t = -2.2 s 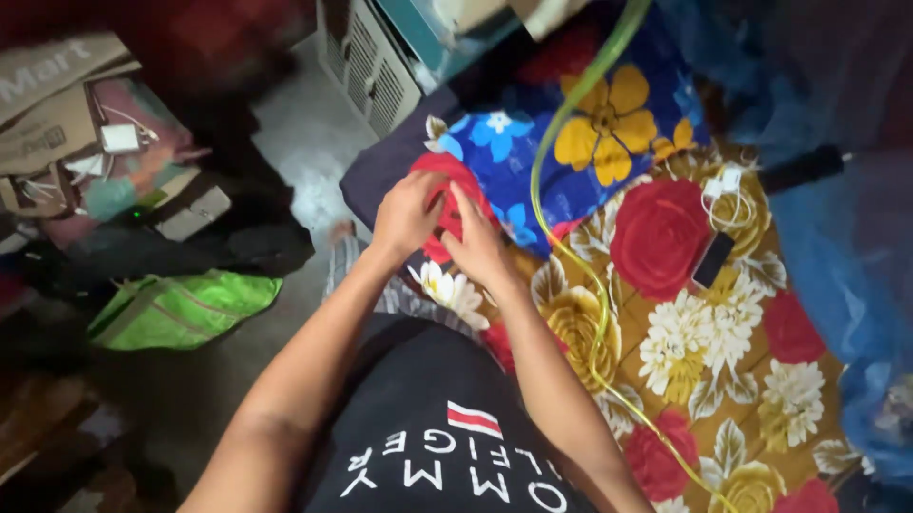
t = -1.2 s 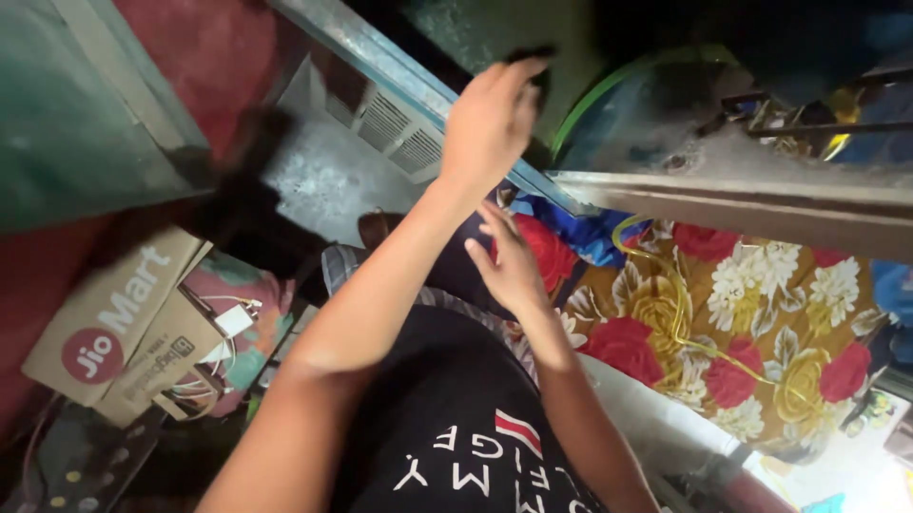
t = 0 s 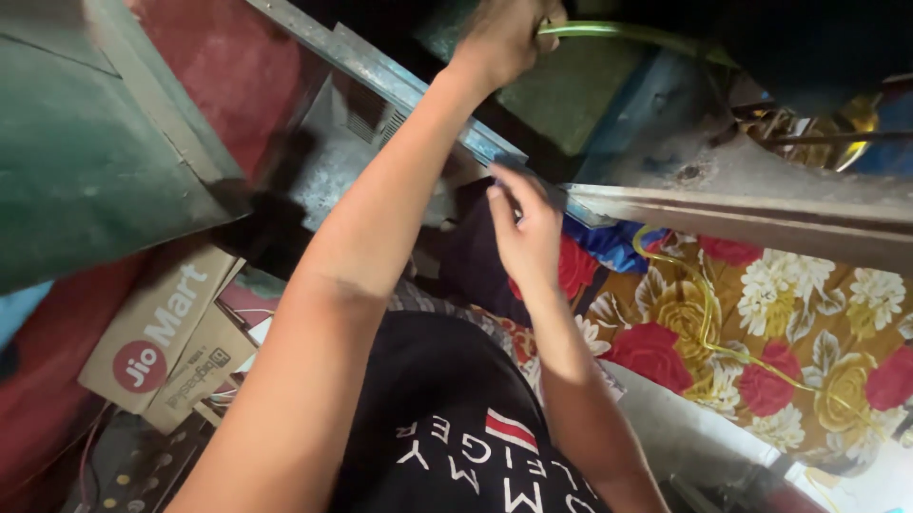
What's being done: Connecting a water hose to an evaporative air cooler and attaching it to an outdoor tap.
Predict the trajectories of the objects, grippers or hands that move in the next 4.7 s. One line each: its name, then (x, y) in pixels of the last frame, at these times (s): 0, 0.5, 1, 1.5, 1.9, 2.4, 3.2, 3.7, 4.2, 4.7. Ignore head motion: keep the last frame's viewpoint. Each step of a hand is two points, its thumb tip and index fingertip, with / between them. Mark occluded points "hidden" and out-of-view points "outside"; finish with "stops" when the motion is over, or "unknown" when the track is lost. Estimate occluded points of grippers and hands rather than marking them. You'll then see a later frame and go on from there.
green translucent water hose: (628, 31) (613, 27) (611, 17) (609, 7) (594, 14) (592, 3) (588, 17) stops
left hand: (554, 43)/(552, 23) (542, 40)/(530, 29) unknown
right hand: (491, 192)/(492, 168) (520, 167)/(532, 132) (496, 106)/(510, 78) (470, 44)/(480, 52) (475, 48)/(480, 41) (477, 38)/(481, 32) (469, 49)/(475, 33) (483, 40)/(486, 30) (481, 41)/(481, 39) (479, 40)/(482, 31)

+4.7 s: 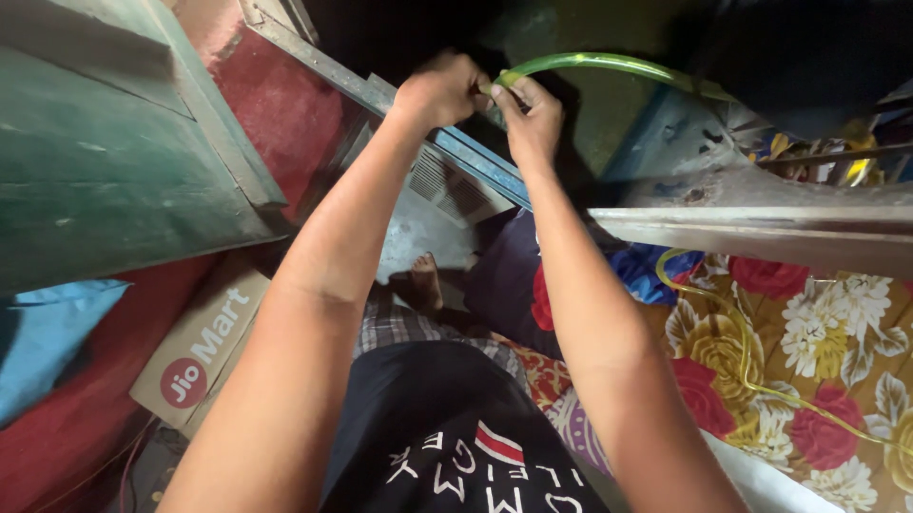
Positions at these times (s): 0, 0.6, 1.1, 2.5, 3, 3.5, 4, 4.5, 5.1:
green translucent water hose: (599, 60) (600, 62) (602, 69) (608, 76) (620, 81) (614, 80) stops
left hand: (487, 104)/(488, 97) (495, 76)/(482, 94) (493, 66)/(473, 108) (460, 111)/(470, 100) (457, 112)/(466, 99) (460, 114)/(465, 104) (459, 109)/(470, 98) (467, 133)/(480, 122) (464, 127)/(484, 126)
right hand: (497, 86)/(500, 79) (513, 83)/(508, 83) (516, 86)/(510, 87) (526, 90)/(521, 85) (547, 95)/(547, 95) (542, 88)/(535, 91) stops

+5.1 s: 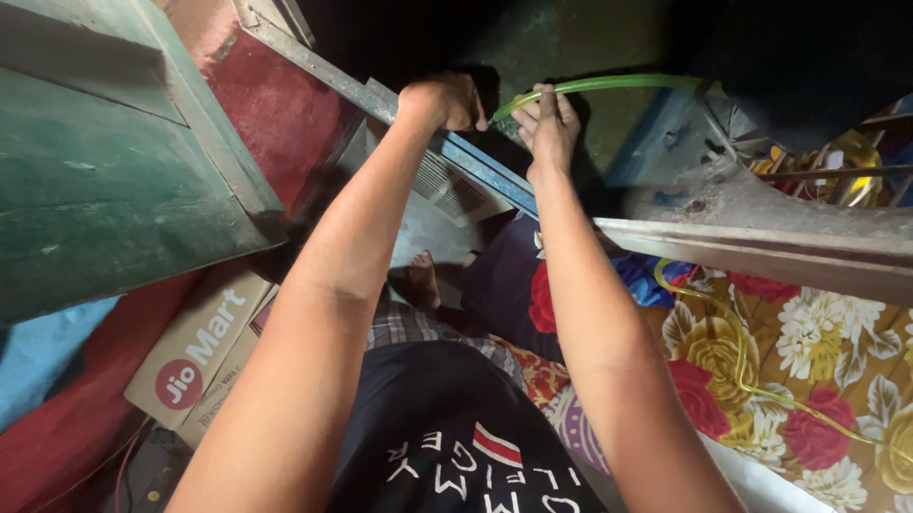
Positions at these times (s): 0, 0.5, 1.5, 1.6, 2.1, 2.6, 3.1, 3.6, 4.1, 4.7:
green translucent water hose: (613, 81) (618, 84) (618, 76) (615, 73) (622, 88) (624, 83) (614, 70) (615, 81) (610, 76) (650, 115)
left hand: (463, 125)/(483, 124) (467, 98)/(484, 80) (484, 90)/(487, 86) (494, 90)/(498, 89) (526, 136)/(532, 121) (535, 155)/(539, 149) (542, 133)/(539, 126) (546, 141)/(545, 136) (543, 136)/(542, 131) (534, 156)/(540, 156)
right hand: (549, 87)/(535, 87) (528, 91)/(521, 90) (548, 79)/(526, 73) (544, 79)/(524, 76) (550, 120)/(544, 113) (511, 222)/(520, 195) (479, 297)/(473, 283) (495, 275)/(501, 252) (538, 224)/(552, 196) (539, 275)/(535, 256)

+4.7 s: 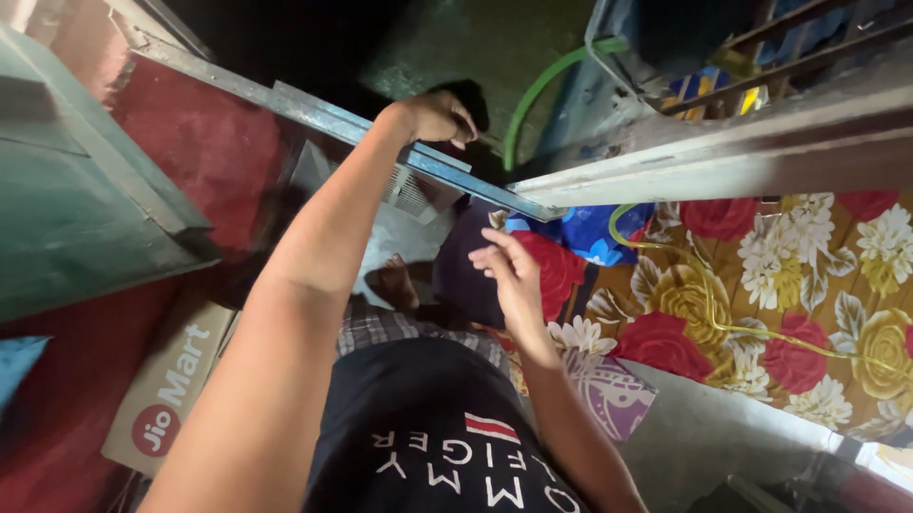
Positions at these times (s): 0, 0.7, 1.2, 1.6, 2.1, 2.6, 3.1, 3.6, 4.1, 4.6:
green translucent water hose: (549, 74) (549, 74) (549, 74) (549, 74) (549, 74) (549, 74) (549, 74) (784, 339) stops
left hand: (469, 137)/(476, 136) (459, 114)/(466, 104) (513, 168)/(521, 154) (565, 296)/(580, 271) (672, 425)/(702, 408) (728, 413)/(745, 403) (767, 370)/(761, 362) (788, 343)/(789, 340) (789, 342)/(789, 338) (780, 340)/(782, 337)
right hand: (491, 249)/(485, 232) (480, 271)/(473, 254) (486, 252)/(495, 223) (550, 313)/(569, 274) (650, 420)/(666, 396) (729, 443)/(750, 421) (812, 461)/(821, 444) (824, 370)/(825, 357) (798, 343)/(802, 337) (792, 341)/(795, 337)

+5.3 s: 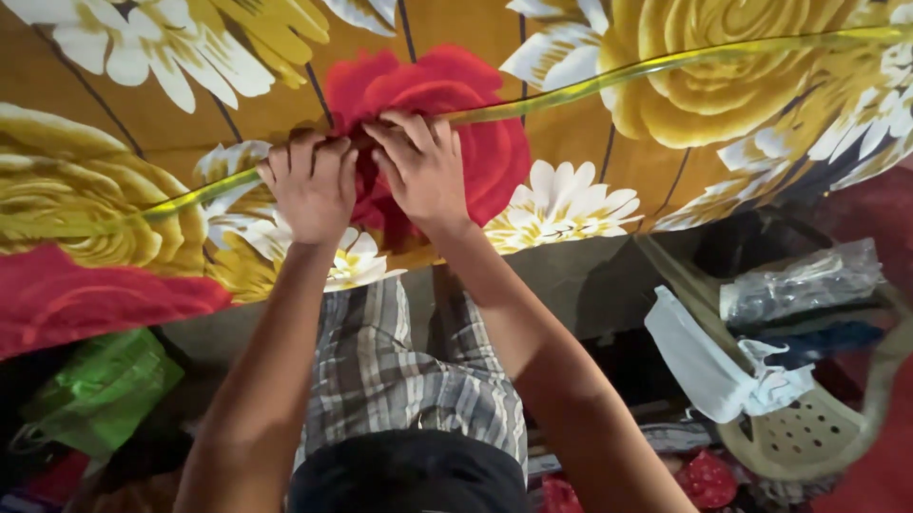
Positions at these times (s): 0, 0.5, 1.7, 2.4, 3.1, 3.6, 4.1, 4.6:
green translucent water hose: (357, 140) (506, 128) (892, 47) (862, 52) outside (831, 73) (828, 73) (909, 60)
left hand: (355, 155)/(345, 145) (496, 164)/(510, 137) (867, 51)/(876, 30) (891, 59)/(900, 28) outside (833, 72)/(821, 86) (842, 73)/(830, 83) (907, 81)/outside
right hand: (380, 157)/(373, 131) (580, 228)/(592, 200) outside outside outside (856, 70)/(848, 64) (828, 79)/(819, 80) (886, 90)/(873, 90)

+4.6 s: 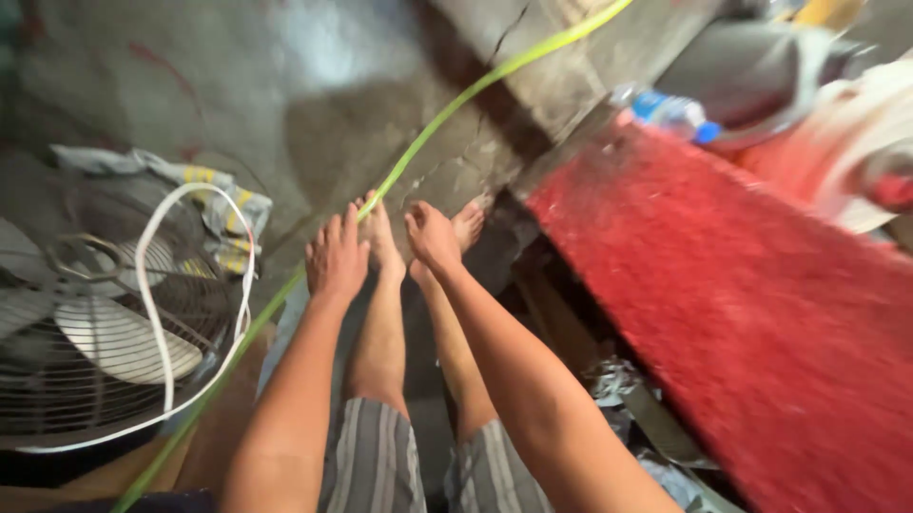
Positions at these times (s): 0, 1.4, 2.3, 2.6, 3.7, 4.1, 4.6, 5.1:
green translucent water hose: (368, 208) outside outside outside outside outside outside hidden

